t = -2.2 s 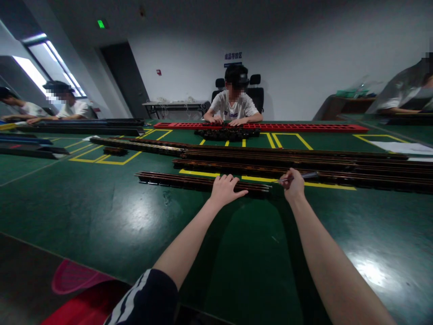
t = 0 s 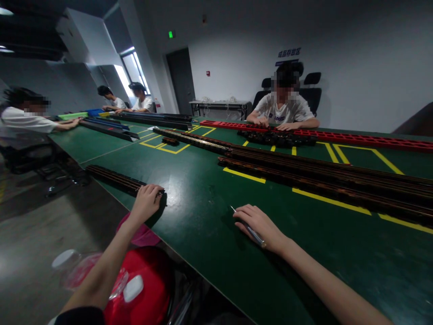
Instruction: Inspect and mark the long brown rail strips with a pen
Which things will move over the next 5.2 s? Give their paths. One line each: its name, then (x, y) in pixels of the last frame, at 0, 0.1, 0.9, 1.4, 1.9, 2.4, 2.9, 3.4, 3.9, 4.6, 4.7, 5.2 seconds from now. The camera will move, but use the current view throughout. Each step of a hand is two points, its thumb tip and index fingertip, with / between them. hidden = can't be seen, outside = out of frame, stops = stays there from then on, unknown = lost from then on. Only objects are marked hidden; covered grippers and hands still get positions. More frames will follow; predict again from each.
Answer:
purple-grey pen: (250, 229) (251, 230) (253, 224) (329, 202) (370, 195) (362, 191) (381, 199) (404, 222) (417, 227) outside outside outside
long brown rail strip: (123, 181) (121, 181) (147, 197) stops
long brown rail strip: hidden hidden hidden (355, 179) (355, 179) (347, 174) (349, 176) (372, 204) (376, 212) (402, 215) (408, 218) (408, 218)
left hand: (160, 194)/(164, 192) (153, 197)/(158, 194) (169, 197)/(175, 193) (269, 190)/(272, 191) (280, 167)/(282, 159) (282, 168)/(281, 162) (285, 170)/(285, 163) (294, 184)/(293, 177) (303, 194)/(299, 187) (273, 176)/(273, 172) (259, 174)/(257, 170) (253, 175)/(253, 175)
right hand: (237, 224)/(232, 221) (237, 224)/(232, 221) (238, 218)/(237, 213) (321, 193)/(318, 197) (361, 187)/(368, 176) (355, 187)/(355, 183) (371, 193)/(372, 192) (393, 219)/(398, 216) (397, 230)/(407, 220) (422, 235)/outside (425, 236)/outside outside

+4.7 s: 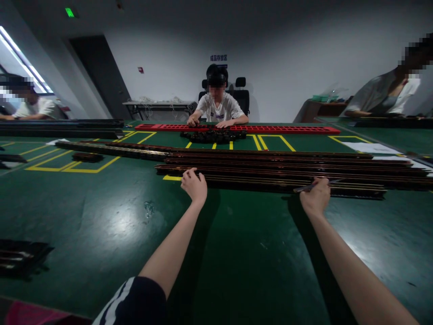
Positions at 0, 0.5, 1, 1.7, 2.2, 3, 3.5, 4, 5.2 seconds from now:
purple-grey pen: (313, 186) (318, 187) (315, 187) (235, 178) (221, 174) (220, 179) (224, 176) (223, 176) (226, 174)
long brown rail strip: (283, 186) (284, 186) (279, 187) (279, 188) (267, 186) (260, 187) stops
left hand: (199, 174)/(197, 170) (194, 176)/(194, 176) (198, 177)/(198, 177) stops
right hand: (305, 189)/(310, 181) (311, 190)/(315, 183) (307, 183)/(313, 181) (222, 170)/(217, 174) (205, 171)/(208, 177) (203, 179)/(207, 181) (208, 174)/(210, 179) stops

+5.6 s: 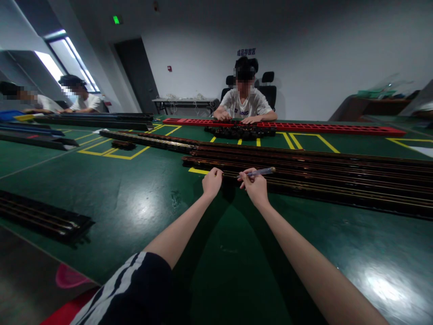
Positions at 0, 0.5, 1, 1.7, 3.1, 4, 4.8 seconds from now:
purple-grey pen: (258, 172) (259, 173) (260, 175) (266, 176) (275, 177) (273, 174) (272, 174)
left hand: (219, 171)/(223, 175) (219, 171)/(223, 174) (219, 171)/(223, 174) (220, 171)/(222, 168) (233, 181)/(234, 171) stops
right hand: (239, 170)/(242, 176) (240, 170)/(242, 177) (241, 173)/(243, 178) (247, 172)/(248, 178) (255, 172)/(257, 178) (252, 173)/(255, 178) (251, 173)/(253, 179)

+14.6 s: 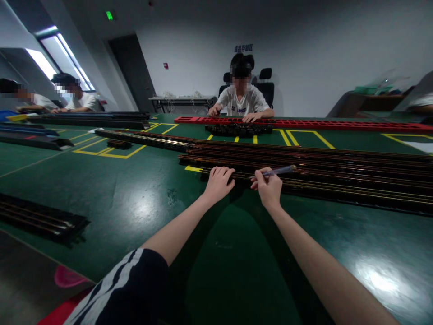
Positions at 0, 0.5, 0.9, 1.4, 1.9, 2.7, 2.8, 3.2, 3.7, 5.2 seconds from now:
left hand: (232, 179)/(235, 172) (233, 179)/(235, 172) (232, 179)/(235, 172) (229, 178)/(234, 171) (223, 179)/(234, 171) (228, 178)/(235, 170) (231, 179)/(235, 170) stops

